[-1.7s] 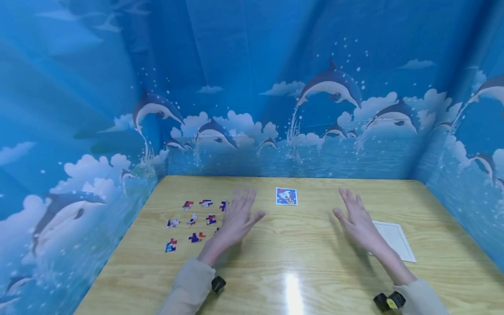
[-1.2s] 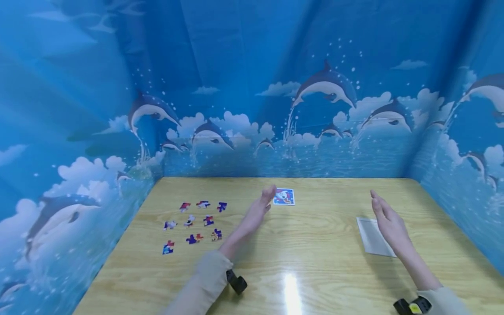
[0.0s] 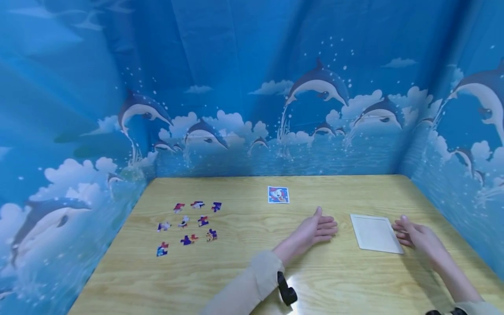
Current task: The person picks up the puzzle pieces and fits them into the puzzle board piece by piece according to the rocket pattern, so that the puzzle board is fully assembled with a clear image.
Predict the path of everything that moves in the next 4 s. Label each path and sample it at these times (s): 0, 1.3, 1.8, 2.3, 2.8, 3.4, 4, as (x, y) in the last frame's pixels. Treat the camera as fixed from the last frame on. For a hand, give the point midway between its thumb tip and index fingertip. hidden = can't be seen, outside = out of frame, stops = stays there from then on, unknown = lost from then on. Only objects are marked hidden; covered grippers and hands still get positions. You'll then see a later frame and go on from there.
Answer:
white square puzzle board: (376, 234) (352, 231) (347, 230) (341, 230) (336, 229) (328, 229) (319, 230)
left hand: (327, 214) (325, 217) (319, 216) (313, 216) (308, 216) (301, 216) (291, 216)
right hand: (401, 219) (376, 217) (370, 216) (363, 217) (358, 216) (350, 217) (340, 217)

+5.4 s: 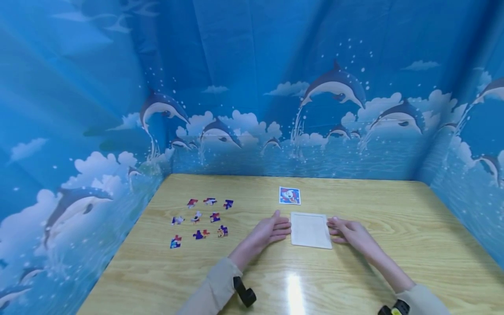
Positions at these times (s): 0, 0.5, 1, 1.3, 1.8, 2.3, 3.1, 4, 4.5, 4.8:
white square puzzle board: (310, 230) (303, 229) (295, 228) stops
left hand: (283, 216) (275, 215) (268, 215) (266, 214) (257, 203) (226, 187) (190, 196) (190, 203) (188, 197) (193, 193)
right hand: (331, 221) (323, 220) (316, 219) (314, 220) (313, 219) (308, 226) (308, 229) stops

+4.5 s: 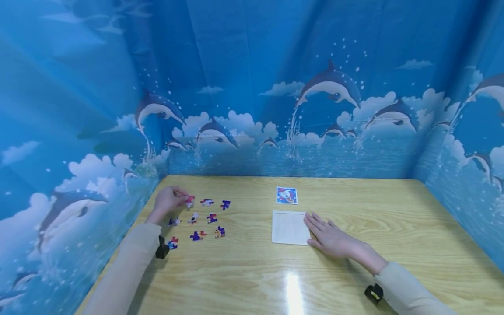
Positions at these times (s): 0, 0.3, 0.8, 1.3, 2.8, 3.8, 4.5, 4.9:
red corner puzzle piece: (190, 201) (194, 197) (208, 197) (230, 200) (279, 216) stops
left hand: (185, 198) (189, 194) (205, 194) (227, 197) (277, 213) (279, 218) (276, 201) (259, 190)

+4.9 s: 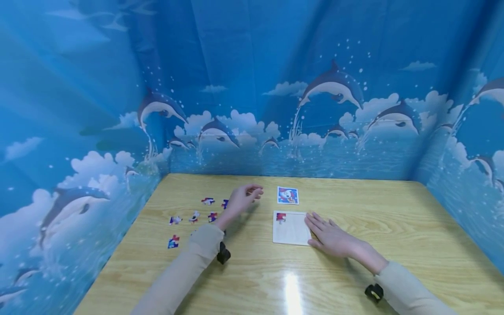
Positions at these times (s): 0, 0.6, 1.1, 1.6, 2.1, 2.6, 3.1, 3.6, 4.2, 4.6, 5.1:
white and purple edge puzzle piece: (209, 201) (209, 201) (209, 201) (209, 199) (209, 198) (222, 195) (242, 196) (261, 201) (278, 208) (288, 211) (292, 216)
left hand: (261, 189) (222, 186) (207, 196) (205, 200) (205, 194) (219, 192) (239, 192) (258, 198) (276, 204) (287, 208) (291, 213)

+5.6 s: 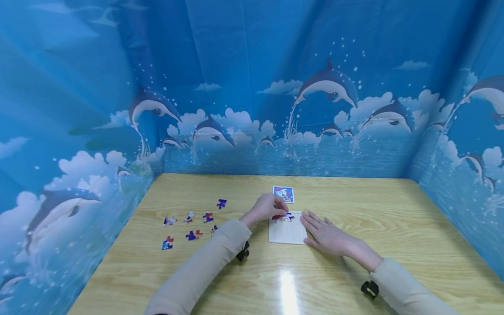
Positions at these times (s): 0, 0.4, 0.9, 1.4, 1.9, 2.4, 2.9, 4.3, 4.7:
dark purple corner puzzle piece: (221, 203) (221, 203) (221, 203) (221, 203) (221, 203) (221, 203) (221, 202) (250, 196) (268, 198)
left hand: (287, 213) (286, 216) (283, 206) (264, 189) (238, 185) (224, 199) (222, 203) (249, 190) (267, 194)

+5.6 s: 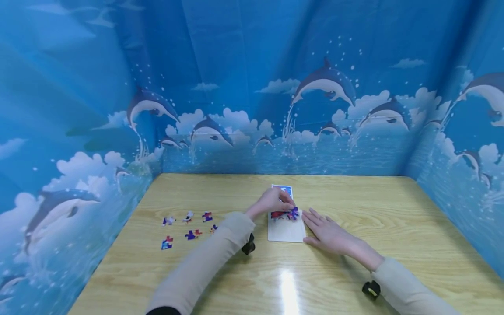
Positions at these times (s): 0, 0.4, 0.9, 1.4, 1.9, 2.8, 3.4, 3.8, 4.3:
left hand: (294, 208) (297, 211) (296, 211) (294, 212) (289, 201) (234, 185) (190, 192) (173, 208) (166, 220)

